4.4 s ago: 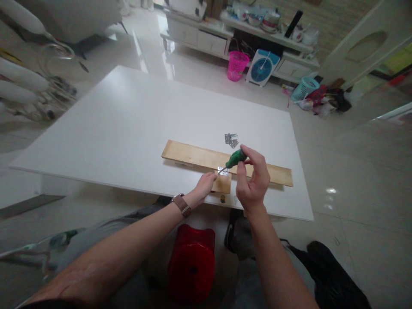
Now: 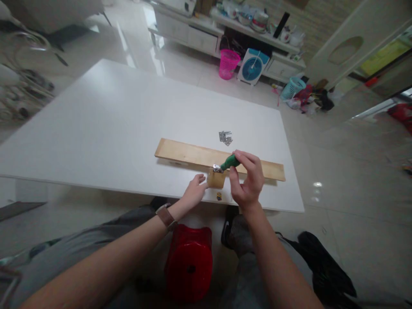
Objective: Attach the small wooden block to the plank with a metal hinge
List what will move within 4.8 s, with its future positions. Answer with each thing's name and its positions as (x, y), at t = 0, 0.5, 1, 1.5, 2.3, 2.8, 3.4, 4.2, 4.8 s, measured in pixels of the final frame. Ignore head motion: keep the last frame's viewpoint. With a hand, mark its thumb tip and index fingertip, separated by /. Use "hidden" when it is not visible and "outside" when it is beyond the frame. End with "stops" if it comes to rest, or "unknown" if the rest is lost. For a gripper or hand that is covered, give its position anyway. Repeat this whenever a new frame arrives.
left hand: (209, 184)/(207, 176) (214, 177)/(214, 180) (214, 178)/(213, 180) (213, 180)/(213, 181) stops
right hand: (233, 168)/(234, 153) (234, 168)/(241, 152) (235, 164)/(242, 150) (235, 161)/(236, 143) (235, 161)/(237, 145) stops

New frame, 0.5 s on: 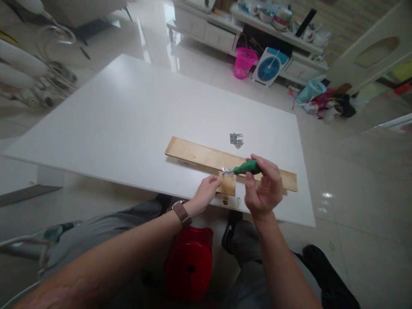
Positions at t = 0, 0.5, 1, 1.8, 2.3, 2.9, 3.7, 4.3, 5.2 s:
right hand: (247, 176)/(259, 162) (249, 172)/(259, 159) (249, 170)/(254, 151) (250, 169)/(255, 153) (243, 169)/(252, 157) (248, 169)/(251, 155) (244, 168)/(252, 156) (251, 171)/(252, 154) (247, 167)/(249, 156)

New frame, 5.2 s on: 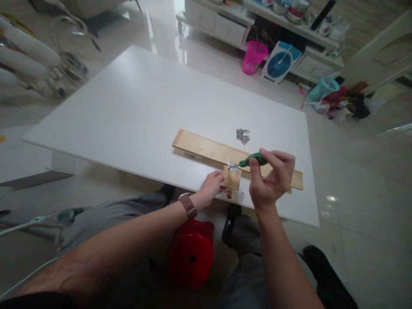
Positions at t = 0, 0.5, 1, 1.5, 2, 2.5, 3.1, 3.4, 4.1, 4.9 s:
right hand: (254, 160)/(258, 148) (252, 161)/(259, 146) (259, 165)/(261, 144) (258, 163)/(260, 146) (258, 164)/(259, 145) (259, 164)/(261, 144) (251, 160)/(256, 148) (256, 162)/(259, 145) (253, 161)/(257, 147) (245, 159)/(255, 154)

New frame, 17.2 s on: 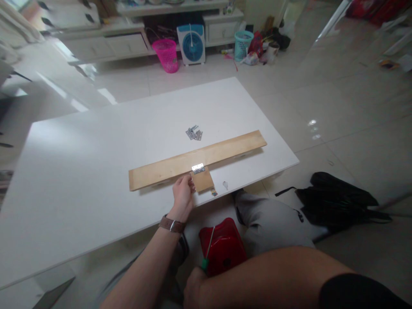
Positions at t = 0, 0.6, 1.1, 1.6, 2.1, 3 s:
right hand: (187, 306)/outside outside/(194, 308) outside outside/(194, 306) outside (188, 307)/outside

